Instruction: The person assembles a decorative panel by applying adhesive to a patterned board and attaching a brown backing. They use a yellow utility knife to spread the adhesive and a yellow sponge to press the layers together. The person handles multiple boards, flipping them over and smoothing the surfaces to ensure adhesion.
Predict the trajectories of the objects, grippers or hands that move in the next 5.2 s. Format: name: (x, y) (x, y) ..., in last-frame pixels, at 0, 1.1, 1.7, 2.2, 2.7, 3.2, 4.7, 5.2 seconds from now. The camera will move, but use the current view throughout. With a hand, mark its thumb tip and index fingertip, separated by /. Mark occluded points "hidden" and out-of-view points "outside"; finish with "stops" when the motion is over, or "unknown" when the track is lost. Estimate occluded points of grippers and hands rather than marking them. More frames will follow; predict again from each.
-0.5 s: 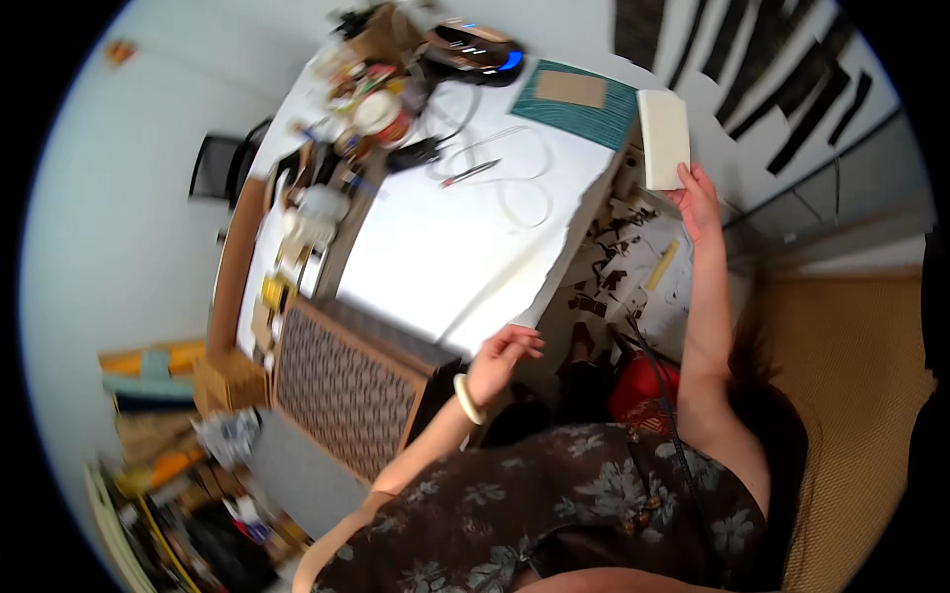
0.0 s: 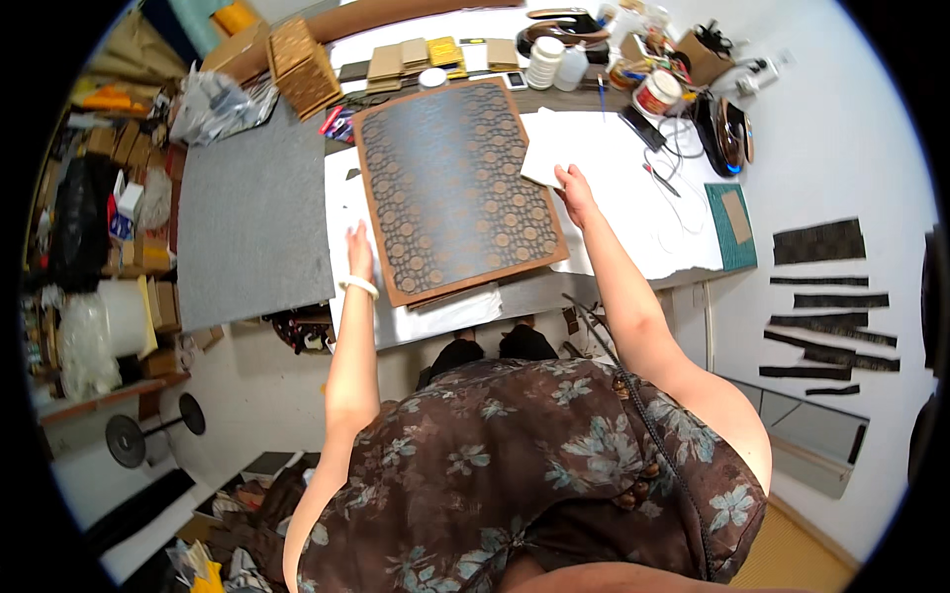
brown-edged patterned board: (459, 187) (262, 270) (456, 196) (454, 207) (454, 209) (456, 211) (451, 203) (454, 197)
white rectangular pad: (551, 154) (446, 182) hidden hidden hidden hidden hidden hidden
left hand: (357, 224)/(352, 225) (227, 371)/(203, 345) (371, 215)/(382, 210) (369, 223)/(384, 218) (369, 226)/(381, 221) (360, 214)/(361, 210) (363, 218)/(375, 217) (370, 221)/(381, 217)
right hand: (553, 162)/(549, 166) (448, 189)/(466, 178) (552, 189)/(546, 192) (546, 192)/(541, 192) (544, 191)/(537, 192) (559, 239)/(572, 225) (543, 195)/(540, 198) (552, 195)/(539, 199)

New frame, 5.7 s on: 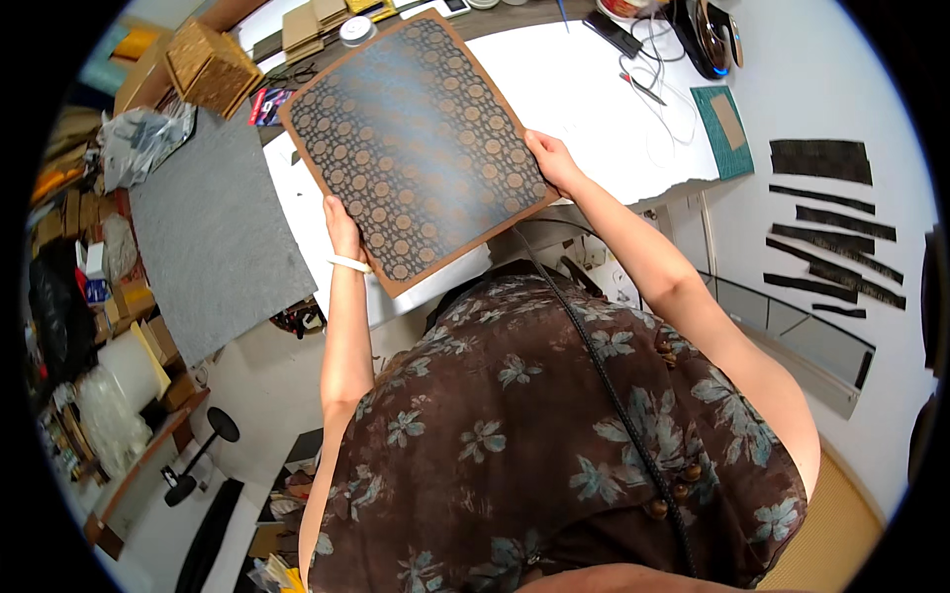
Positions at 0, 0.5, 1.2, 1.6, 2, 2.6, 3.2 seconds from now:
brown-edged patterned board: (419, 150) (418, 139) (408, 133) (412, 128) (407, 141) (408, 139) (401, 138)
left hand: (331, 198)/(343, 189) (311, 129)/(286, 119) (347, 115)/(322, 96) (433, 141)/(418, 105) (404, 175)/(384, 136) (384, 141)/(350, 114) (316, 180)/(304, 174)
right hand: (526, 136)/(517, 137) (473, 47)/(474, 60) (444, 35)/(456, 32) (425, 2)/(430, 11) (457, 96)/(465, 59) (429, 107)/(421, 67) (530, 46)/(529, 44)

